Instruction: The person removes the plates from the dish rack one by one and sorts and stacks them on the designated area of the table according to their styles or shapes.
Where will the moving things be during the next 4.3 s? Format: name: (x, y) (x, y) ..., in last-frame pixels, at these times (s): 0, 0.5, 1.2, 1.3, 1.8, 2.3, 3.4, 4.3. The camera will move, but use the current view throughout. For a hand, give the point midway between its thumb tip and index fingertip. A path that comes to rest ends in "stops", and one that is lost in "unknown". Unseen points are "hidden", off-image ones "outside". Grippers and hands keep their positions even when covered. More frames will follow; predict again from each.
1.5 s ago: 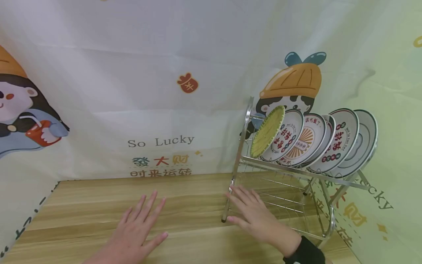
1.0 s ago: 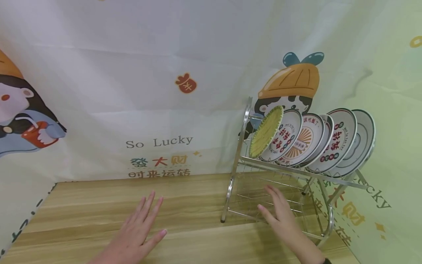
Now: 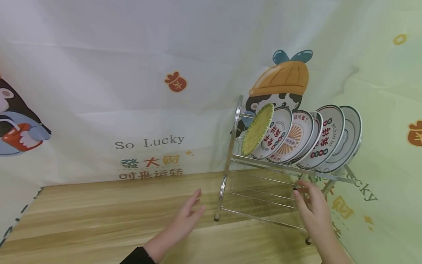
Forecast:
white plate with blue rim and flower outline: (343, 141) (343, 141) (343, 141) (343, 141) (341, 141) (341, 141) (344, 137) (363, 125)
left hand: (199, 192) (214, 188) (217, 186) stops
right hand: (284, 182) (311, 169) (351, 124) (350, 121) (339, 124) (338, 131) (346, 130) (378, 123)

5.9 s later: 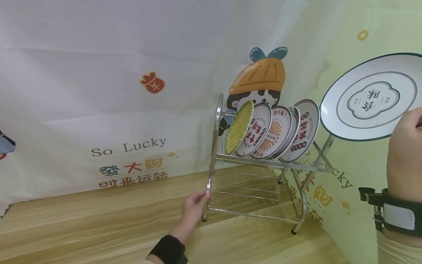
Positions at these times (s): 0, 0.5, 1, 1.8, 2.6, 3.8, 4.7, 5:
white plate with blue rim and flower outline: hidden hidden (309, 121) (275, 151) (248, 184) (223, 207) (210, 210) (206, 210)
left hand: (205, 189) (204, 189) (204, 189) (204, 189) (195, 175) (186, 194) (175, 199) (171, 200)

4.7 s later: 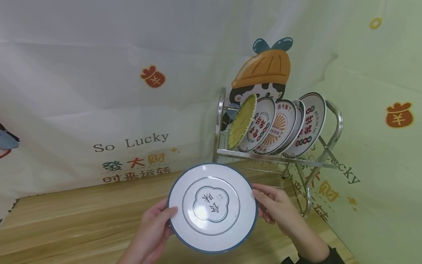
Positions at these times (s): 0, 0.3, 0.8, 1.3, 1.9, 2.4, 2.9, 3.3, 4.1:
white plate with blue rim and flower outline: (212, 206) (207, 206) (196, 203) (194, 202) (194, 204) (184, 199) (166, 197) (166, 204) (167, 203)
left hand: (176, 195) (172, 196) (163, 196) (160, 196) (162, 197) (152, 195) (139, 198) (141, 205) (144, 204)
right hand: (243, 184) (247, 182) (273, 169) (306, 136) (305, 121) (305, 123) (309, 125) stops

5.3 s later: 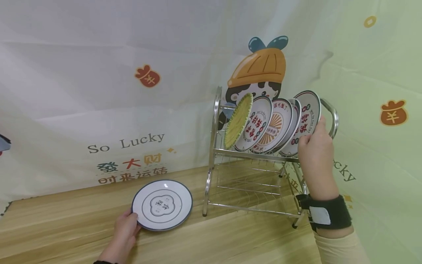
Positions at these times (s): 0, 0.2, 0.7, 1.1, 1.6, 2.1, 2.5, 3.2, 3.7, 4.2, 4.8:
large teal-rimmed plate with red characters: (303, 124) (302, 124) (303, 124) (303, 124) (303, 125) (303, 124) (303, 124) (303, 124) (304, 121) (309, 121) (328, 114)
left hand: (136, 206) (135, 206) (133, 204) (134, 200) (168, 184) (199, 186) (203, 185) (206, 188) stops
right hand: (302, 125) (301, 125) (302, 125) (302, 125) (302, 125) (302, 125) (301, 125) (302, 123) (307, 120) (316, 119) (342, 115)

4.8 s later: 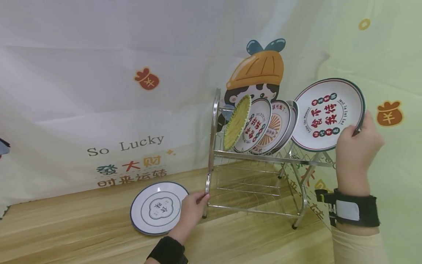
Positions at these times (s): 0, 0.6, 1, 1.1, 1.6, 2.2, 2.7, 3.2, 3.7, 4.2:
large teal-rimmed plate with red characters: (326, 115) (342, 121) (350, 127) (352, 129) (331, 134) (299, 150) (282, 161) (262, 171) (249, 173) (242, 171)
left hand: (205, 190) (205, 190) (205, 190) (205, 190) (205, 190) (205, 189) (201, 184) (204, 171) (213, 176) (206, 176)
right hand: (339, 116) (364, 126) unknown

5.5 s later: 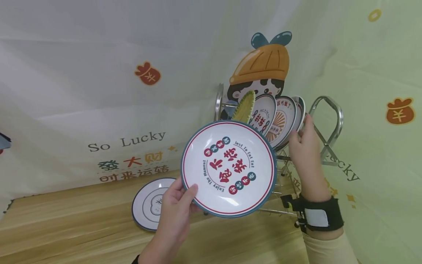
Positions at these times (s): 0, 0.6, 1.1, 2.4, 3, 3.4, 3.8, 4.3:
large teal-rimmed plate with red characters: (228, 167) (214, 165) (170, 161) (154, 200) (157, 199) (160, 198) (158, 199) (155, 201)
left hand: (192, 173) (177, 174) (137, 177) (135, 206) (139, 203) (143, 201) (139, 201) (134, 204)

